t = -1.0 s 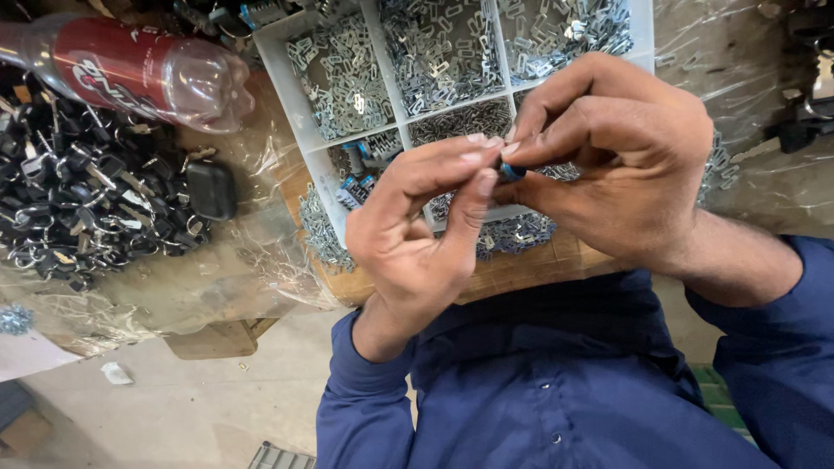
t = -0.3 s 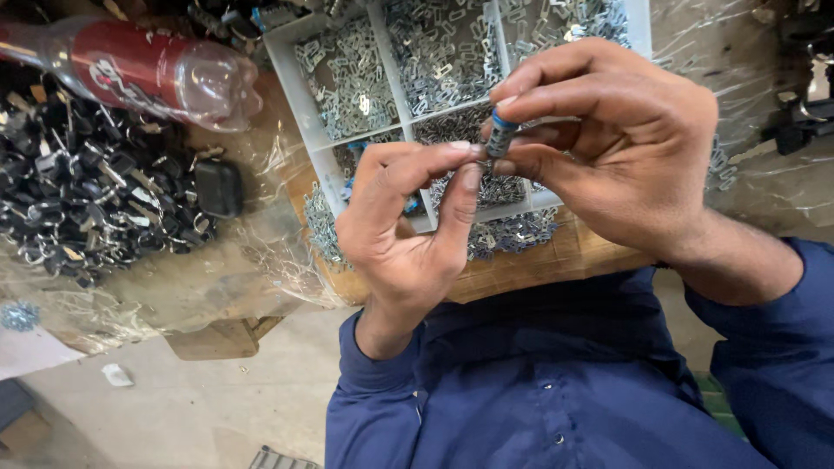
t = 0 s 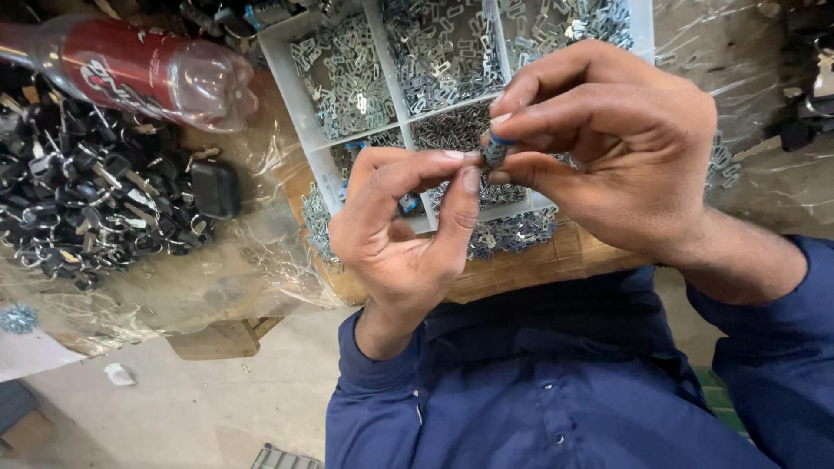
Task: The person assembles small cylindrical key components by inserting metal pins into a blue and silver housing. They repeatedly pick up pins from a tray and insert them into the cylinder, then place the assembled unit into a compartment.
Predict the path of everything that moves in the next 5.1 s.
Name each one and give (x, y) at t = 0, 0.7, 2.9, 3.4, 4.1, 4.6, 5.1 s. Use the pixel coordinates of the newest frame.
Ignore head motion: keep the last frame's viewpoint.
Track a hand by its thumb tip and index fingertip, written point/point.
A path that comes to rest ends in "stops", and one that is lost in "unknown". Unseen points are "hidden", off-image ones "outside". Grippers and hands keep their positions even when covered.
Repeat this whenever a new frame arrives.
blue and silver lock cylinder: (496, 149) (508, 138) (701, 329) outside (742, 325) (711, 361) (677, 353)
black-headed keys on a ring: hidden hidden hidden (728, 243) (702, 260) stops
left hand: (468, 173)/(452, 163) (451, 175)/(435, 174) (717, 94)/(745, 74) (725, 301)/(744, 289) (638, 285)/(646, 253) (676, 302)/(657, 244) (596, 321)/(615, 301)
right hand: (504, 158)/(510, 126) (511, 144)/(521, 113) (697, 353)/(718, 322) outside (716, 346)/(760, 314) (691, 380)/(732, 352) (660, 372)/(689, 342)

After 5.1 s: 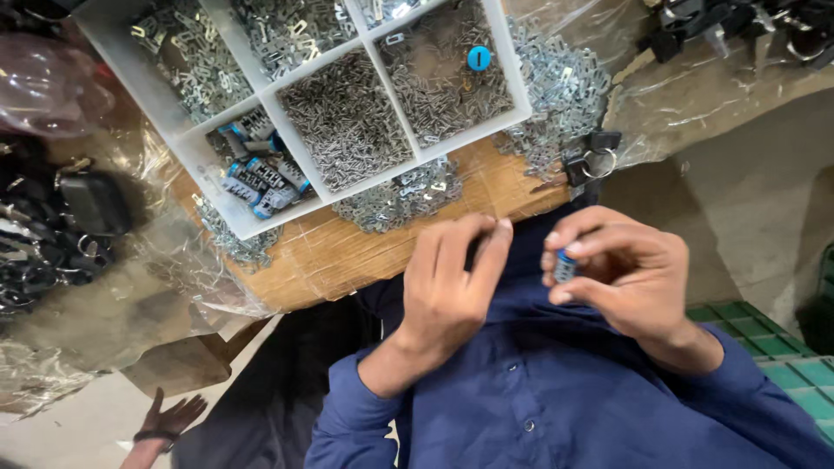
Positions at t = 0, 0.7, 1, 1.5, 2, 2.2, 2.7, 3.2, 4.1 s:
blue and silver lock cylinder: (564, 266) (432, 348) (435, 307) (437, 293) (444, 291) (432, 288) (422, 342) (455, 291) (455, 300)
left hand: (483, 256)/(492, 232) (428, 339)/(408, 327) (318, 279)/(263, 257) (300, 286)/(283, 292) (356, 323)/(350, 314) (344, 313)/(335, 316) (407, 316)/(403, 310) (384, 300)/(377, 297) (379, 295)/(380, 285)
right hand: (556, 289)/(570, 252) (451, 359)/(427, 337) (442, 321)/(425, 291) (444, 305)/(431, 278) (448, 307)/(436, 276) (441, 306)/(426, 272) (440, 355)/(421, 330) (461, 304)/(450, 273) (464, 315)/(448, 284)

